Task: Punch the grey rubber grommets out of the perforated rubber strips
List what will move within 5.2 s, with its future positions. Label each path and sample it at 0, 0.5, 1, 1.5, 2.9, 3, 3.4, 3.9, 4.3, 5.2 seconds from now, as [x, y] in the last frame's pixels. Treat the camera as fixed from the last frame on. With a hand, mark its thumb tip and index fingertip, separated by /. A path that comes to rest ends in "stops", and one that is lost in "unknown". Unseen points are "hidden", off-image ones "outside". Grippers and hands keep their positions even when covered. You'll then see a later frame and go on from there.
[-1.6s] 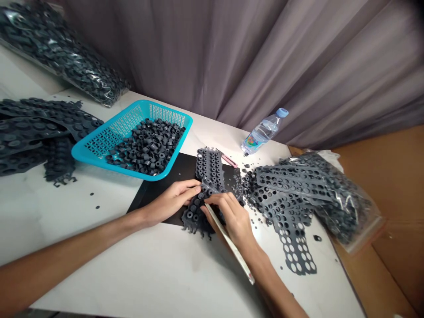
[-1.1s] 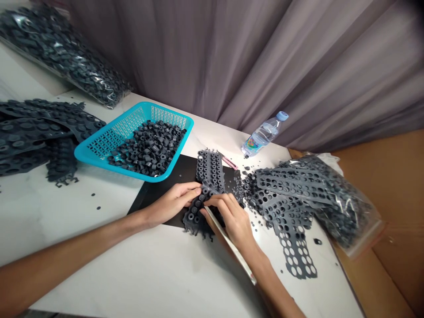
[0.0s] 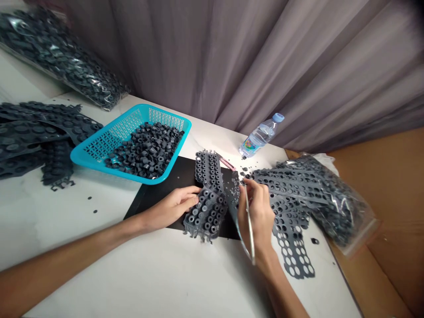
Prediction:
long pale poking stick: [250, 223] [245, 240] [243, 241] [242, 243] [246, 241] [246, 242] [239, 245] [239, 246] [242, 245] [242, 246]
left hand: [203, 198]/[209, 197] [203, 194]/[211, 192] [204, 194]/[212, 194] [203, 195]/[212, 193] [208, 202]/[217, 193] [208, 202]/[217, 193] [207, 203]/[216, 192] [208, 204]/[216, 195] stops
right hand: [241, 189]/[244, 180] [218, 207]/[217, 205] [216, 210]/[213, 206] [216, 211]/[214, 206] [217, 211]/[216, 208] [217, 210]/[216, 207] [215, 208]/[211, 196] [214, 209]/[210, 198] [217, 210]/[217, 202] [214, 213]/[214, 210]

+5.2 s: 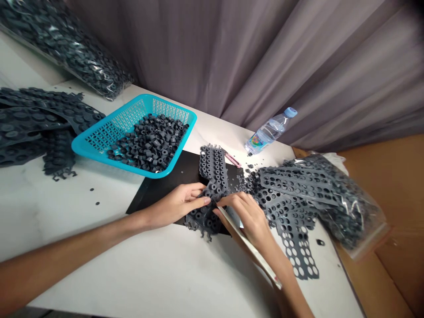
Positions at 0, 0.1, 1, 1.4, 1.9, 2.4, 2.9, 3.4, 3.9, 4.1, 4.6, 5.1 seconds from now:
long pale poking stick: [248, 246] [248, 246] [248, 246] [248, 246] [248, 244] [246, 245] [271, 231] [253, 246] [249, 245] [246, 246] [277, 225] [281, 219]
right hand: [219, 210]/[219, 207] [219, 210]/[219, 208] [219, 209]/[218, 207] [218, 210]/[219, 207] [220, 207]/[220, 205] [219, 204]/[216, 198] [244, 193]/[244, 184] [223, 208]/[222, 204] [221, 205]/[219, 195] [221, 204]/[217, 193] [266, 186]/[268, 179] [264, 187]/[270, 181]

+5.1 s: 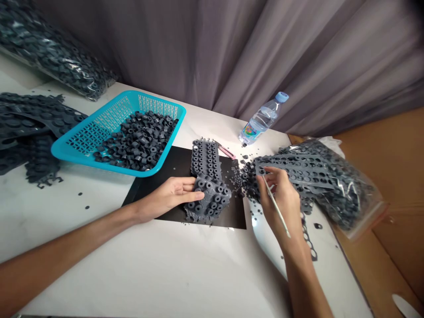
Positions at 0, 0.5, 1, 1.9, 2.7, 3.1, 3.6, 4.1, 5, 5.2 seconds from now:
long pale poking stick: [276, 207] [245, 239] [245, 238] [259, 219] [247, 239] [241, 242] [274, 217] [257, 234] [235, 242] [233, 243]
left hand: [207, 195]/[214, 184] [204, 190]/[209, 181] [205, 193]/[213, 181] [205, 201]/[214, 195] [206, 194]/[214, 192] [206, 196]/[216, 194] [206, 198]/[206, 205] [207, 196]/[213, 199] [207, 196]/[208, 204] [206, 196]/[208, 205]
right hand: [257, 177]/[264, 170] [213, 206]/[212, 200] [212, 205]/[211, 199] [242, 181]/[243, 170] [213, 204]/[212, 200] [213, 201]/[209, 193] [252, 179]/[252, 170] [226, 194]/[227, 182] [208, 200]/[207, 196] [206, 199]/[205, 190]

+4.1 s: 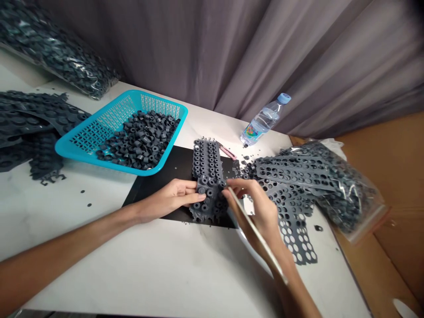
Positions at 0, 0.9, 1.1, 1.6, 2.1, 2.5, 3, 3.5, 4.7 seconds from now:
long pale poking stick: [258, 234] [236, 242] [234, 243] [237, 237] [242, 243] [237, 241] [230, 241] [234, 239] [253, 243]
left hand: [208, 196]/[214, 199] [208, 196]/[209, 204] [208, 196]/[209, 205] [211, 199]/[199, 208] [209, 196]/[214, 201] [208, 195]/[208, 202] [207, 193]/[198, 203] [208, 197]/[196, 208] [210, 200]/[216, 195]
right hand: [228, 194]/[228, 183] [209, 200]/[208, 196] [208, 199]/[206, 190] [224, 190]/[224, 179] [211, 205]/[208, 200] [212, 200]/[209, 199] [208, 199]/[206, 188] [211, 198]/[211, 187] [218, 205]/[217, 199]

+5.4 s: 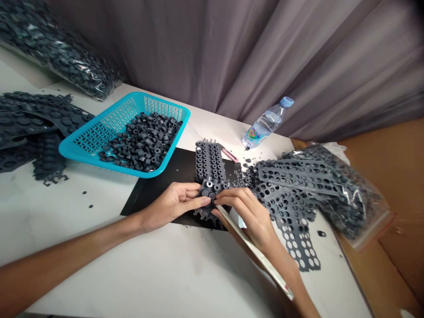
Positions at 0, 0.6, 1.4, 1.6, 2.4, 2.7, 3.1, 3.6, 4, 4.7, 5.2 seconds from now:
long pale poking stick: [254, 251] [246, 249] [253, 248] [259, 250] [245, 250] [240, 252] [240, 251] [264, 233] [265, 242] [247, 251] [237, 250]
right hand: [217, 211]/[216, 205] [217, 204]/[214, 193] [219, 207]/[217, 200] [220, 210]/[219, 205] [217, 203]/[216, 194] [215, 203]/[215, 193] [218, 201]/[218, 192] [245, 188]/[247, 179] [235, 197]/[234, 189] [217, 204]/[218, 200] [217, 201]/[216, 192]

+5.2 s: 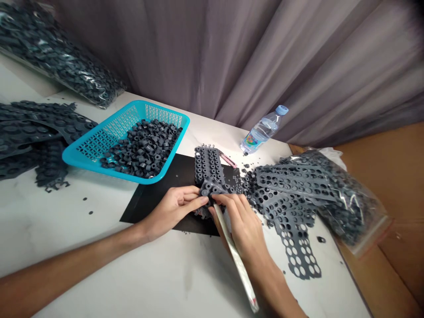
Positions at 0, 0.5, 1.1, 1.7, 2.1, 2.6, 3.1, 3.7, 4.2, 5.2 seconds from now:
long pale poking stick: [236, 256] [247, 258] [245, 258] [244, 259] [242, 259] [246, 257] [249, 259] [249, 256] [241, 257] [251, 254]
left hand: [209, 198]/[210, 202] [209, 198]/[203, 205] [209, 200]/[209, 204] [210, 203]/[209, 206] [209, 219]/[208, 214] [209, 206]/[212, 212] [209, 203]/[208, 210] [210, 203]/[206, 211] [210, 203]/[208, 211] [212, 199]/[209, 207]
right hand: [215, 207]/[214, 197] [219, 210]/[219, 207] [217, 212]/[217, 209] [216, 214]/[216, 211] [215, 220]/[214, 216] [215, 215]/[218, 212] [215, 216]/[218, 215] [218, 212]/[218, 211] [216, 209]/[214, 203] [221, 212]/[218, 206]

